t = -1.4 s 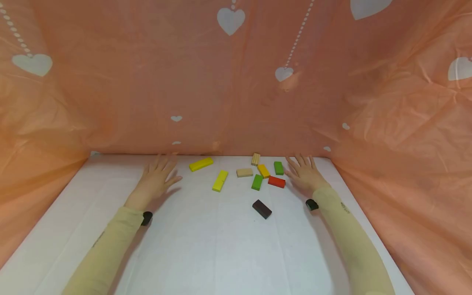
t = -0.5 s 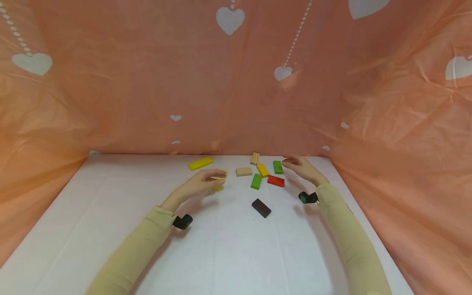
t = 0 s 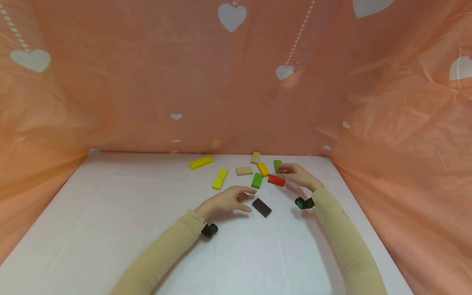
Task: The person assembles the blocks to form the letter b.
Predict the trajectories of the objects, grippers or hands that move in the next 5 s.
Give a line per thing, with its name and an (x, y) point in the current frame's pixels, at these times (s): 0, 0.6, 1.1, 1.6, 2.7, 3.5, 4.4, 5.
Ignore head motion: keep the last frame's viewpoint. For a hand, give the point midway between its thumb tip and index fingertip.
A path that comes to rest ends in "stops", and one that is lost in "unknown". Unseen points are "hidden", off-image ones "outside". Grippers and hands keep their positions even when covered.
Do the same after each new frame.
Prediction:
dark brown block: (262, 207) (262, 207) (262, 208) (260, 210) (237, 201) (218, 217) (213, 224) (213, 225)
red block: (277, 180) (277, 180) (276, 180) (276, 181) (270, 180) (241, 186) (223, 199) (217, 202)
left hand: (252, 202) (258, 202) (257, 204) (256, 210) (233, 203) (214, 220) (208, 229) (206, 223)
right hand: (274, 171) (273, 177) (272, 178) (271, 179) (267, 174) (239, 182) (221, 193) (215, 197)

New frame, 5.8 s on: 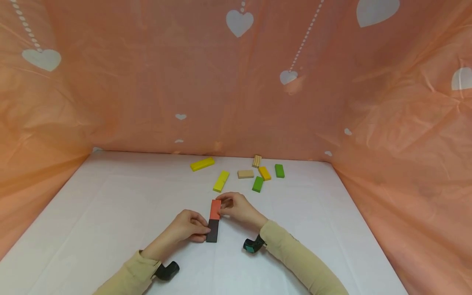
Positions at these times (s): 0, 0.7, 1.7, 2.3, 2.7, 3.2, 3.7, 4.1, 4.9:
right hand: (213, 206) (215, 210) (214, 209) (222, 182) (221, 177) (218, 176) (219, 178) (220, 179) (223, 188)

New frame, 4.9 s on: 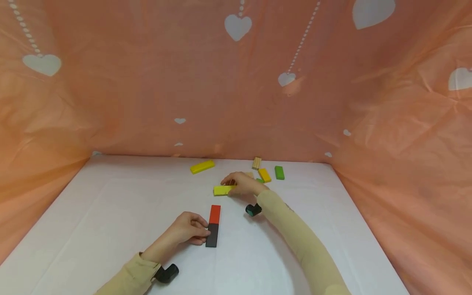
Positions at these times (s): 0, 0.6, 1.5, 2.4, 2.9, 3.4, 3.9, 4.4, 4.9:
right hand: (222, 190) (225, 188) (224, 179) (217, 183) (214, 186) (215, 188) stops

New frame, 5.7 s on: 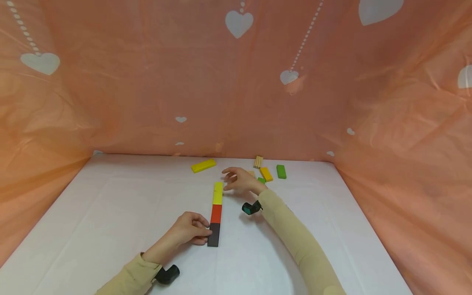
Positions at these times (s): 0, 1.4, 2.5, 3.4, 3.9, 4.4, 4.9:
long yellow block: (204, 166) (203, 166) (202, 170) (203, 172) (212, 159) (224, 160) (229, 164)
right hand: (220, 181) (207, 165) (205, 172) (204, 172) (213, 162) (224, 158) (228, 162)

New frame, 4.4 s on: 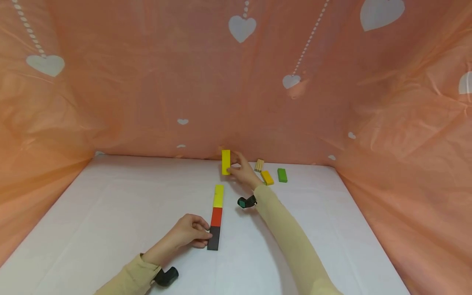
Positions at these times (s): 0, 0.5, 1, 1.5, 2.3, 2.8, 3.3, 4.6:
long yellow block: (226, 162) (230, 167) (227, 170) (223, 171) (221, 173) stops
right hand: (226, 161) (229, 165) (227, 167) (223, 168) (220, 170) (219, 171) (220, 173) (239, 155)

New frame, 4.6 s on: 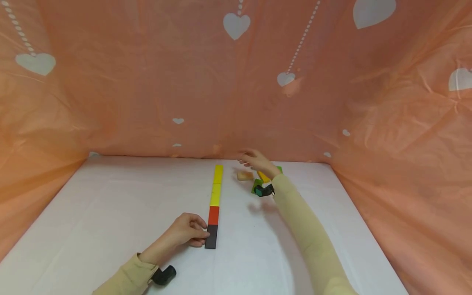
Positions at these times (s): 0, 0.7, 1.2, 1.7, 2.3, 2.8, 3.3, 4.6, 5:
green block: (256, 186) (256, 186) (257, 187) (256, 187) (256, 189) (256, 192) (253, 191) (231, 202) (229, 202)
right hand: (235, 154) (252, 173) (256, 181) (253, 185) (250, 189) (252, 192) (249, 191) (226, 203) (224, 202)

